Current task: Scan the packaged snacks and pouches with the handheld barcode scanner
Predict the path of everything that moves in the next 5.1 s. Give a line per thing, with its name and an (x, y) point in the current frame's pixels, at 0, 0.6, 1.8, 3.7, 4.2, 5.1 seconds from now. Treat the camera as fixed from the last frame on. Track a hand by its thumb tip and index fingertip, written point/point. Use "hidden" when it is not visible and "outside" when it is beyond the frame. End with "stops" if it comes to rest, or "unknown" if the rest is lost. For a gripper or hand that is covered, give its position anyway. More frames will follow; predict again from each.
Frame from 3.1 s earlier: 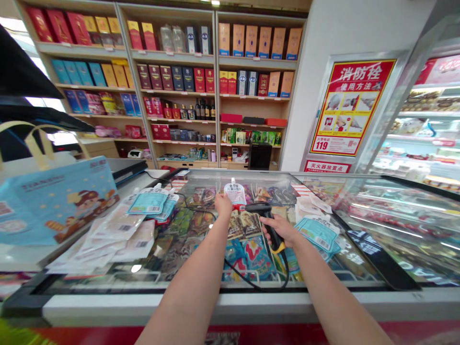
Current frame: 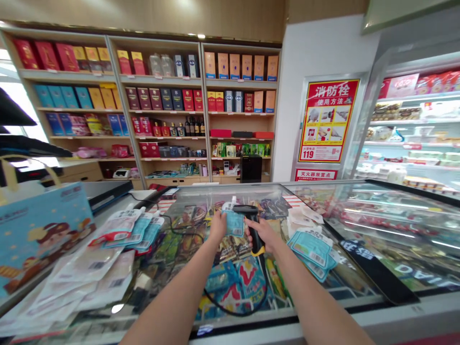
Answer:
black and yellow barcode scanner: (252, 224) (251, 237) (154, 244) (253, 233) (253, 231) (249, 234)
light blue spout pouch: (234, 221) (221, 216) (126, 227) (118, 227) stops
light blue spout pouch: (310, 247) (310, 247) (310, 247) (255, 195) (221, 210) (219, 211)
left hand: (224, 216)/(225, 220) (211, 216)/(216, 218) (113, 226)/(119, 221) (240, 202)/(241, 200) (212, 215)/(212, 212) (210, 216)/(212, 212)
right hand: (242, 222)/(248, 227) (239, 237)/(248, 238) (132, 241)/(151, 243) (247, 214)/(250, 221) (241, 226)/(248, 230) (238, 230)/(242, 233)

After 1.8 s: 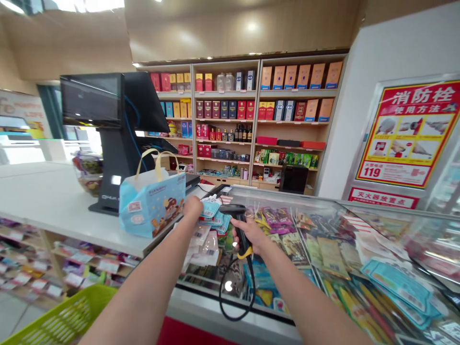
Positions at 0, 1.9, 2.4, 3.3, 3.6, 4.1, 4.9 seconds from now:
black and yellow barcode scanner: (239, 225) (317, 240) (319, 238) (313, 240) (294, 233) (271, 233) (331, 238)
light blue spout pouch: (399, 285) (325, 203) (279, 211) (277, 211) (258, 207) (231, 214) (241, 228)
left hand: (198, 204)/(200, 202) (305, 207)/(306, 205) (268, 214)/(268, 211) (267, 214)/(268, 211) (247, 208)/(249, 206) (225, 214)/(227, 205) (310, 238)/(312, 237)
right hand: (228, 218)/(235, 223) (310, 221)/(313, 228) (306, 230)/(312, 236) (302, 233)/(305, 237) (284, 226)/(288, 232) (261, 227)/(266, 231) (318, 228)/(322, 235)

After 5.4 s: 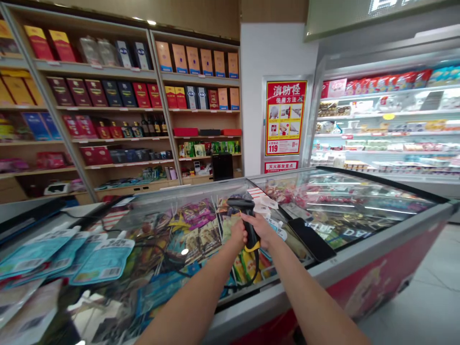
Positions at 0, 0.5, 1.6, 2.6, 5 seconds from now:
black and yellow barcode scanner: (247, 219) (237, 217) (223, 227) (154, 249) (221, 221)
light blue spout pouch: hidden hidden (192, 211) (106, 239) (96, 290)
light blue spout pouch: (275, 244) (275, 244) (275, 244) (275, 244) (192, 200)
right hand: (237, 214)/(241, 220) (227, 211)/(231, 214) (212, 227)/(220, 229) (136, 249)/(150, 248) (213, 216)/(216, 221)

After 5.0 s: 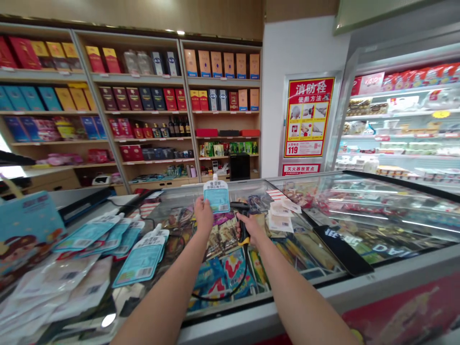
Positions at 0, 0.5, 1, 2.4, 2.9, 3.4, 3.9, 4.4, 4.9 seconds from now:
black and yellow barcode scanner: (242, 219) (245, 225) (243, 227) (176, 240) (226, 227) (277, 211) (276, 213) (276, 215) (274, 217)
light blue spout pouch: (216, 196) (210, 210) (210, 210) (144, 249) (140, 249) stops
white snack packet: (280, 221) (280, 221) (280, 221) (280, 221) (280, 221) hidden hidden (252, 228) (240, 209)
left hand: (210, 201)/(210, 201) (202, 214)/(204, 211) (202, 214)/(204, 212) (130, 237)/(144, 222) (202, 225)/(207, 217) unknown
right hand: (235, 213)/(237, 219) (234, 220)/(240, 224) (232, 224)/(239, 226) (163, 240)/(172, 242) (214, 224)/(222, 227) (268, 205)/(268, 209) (268, 209)/(268, 211) stops

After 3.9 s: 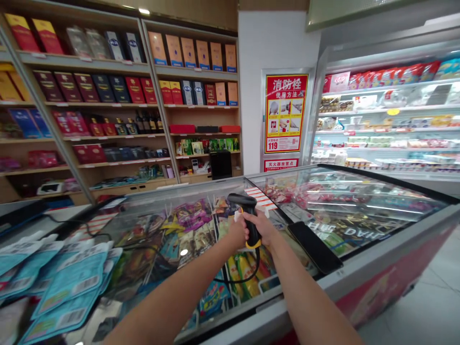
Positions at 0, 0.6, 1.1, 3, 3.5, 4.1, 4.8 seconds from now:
black and yellow barcode scanner: (249, 217) (249, 218) (248, 220) (170, 248) (113, 273) (161, 249) (237, 224)
white snack packet: hidden (225, 234) (212, 214) (125, 233) (62, 268) (50, 282) (67, 275)
white snack packet: hidden hidden (235, 235) (235, 235) (235, 235) (235, 235) (228, 223)
right hand: (240, 213)/(241, 214) (242, 214)/(241, 214) (240, 216)/(241, 216) (153, 249)/(168, 247) (84, 281)/(109, 274) (141, 248)/(158, 248) (226, 218)/(230, 222)

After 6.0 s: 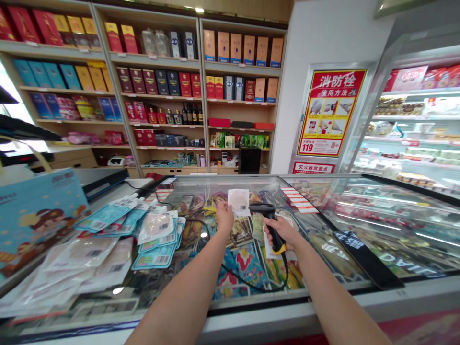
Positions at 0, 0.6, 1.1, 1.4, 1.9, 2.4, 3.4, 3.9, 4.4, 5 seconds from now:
black and yellow barcode scanner: (271, 224) (267, 224) (223, 227) (191, 237) (186, 236) (254, 218) (274, 210) (277, 214) (272, 222) (267, 221)
white snack packet: (239, 202) (239, 203) (180, 210) (148, 230) (147, 238) (131, 271) stops
white snack packet: (273, 248) (273, 248) (273, 248) (273, 248) (273, 248) hidden hidden (254, 202) (239, 198) (235, 198)
left hand: (228, 206)/(229, 206) (228, 207)/(229, 205) (166, 216)/(169, 212) (126, 238)/(128, 229) (126, 245)/(131, 241) (238, 233)/(236, 228) (263, 226)/(259, 220) (243, 207)/(246, 209) (230, 204)/(231, 202) (227, 203)/(228, 202)
right hand: (260, 219)/(266, 224) (256, 220)/(263, 222) (211, 224)/(218, 227) (174, 235)/(185, 235) (170, 234)/(183, 234) (242, 212)/(246, 217) (266, 201)/(268, 208) (269, 207)/(270, 210) (260, 216)/(266, 222) (257, 215)/(261, 219)

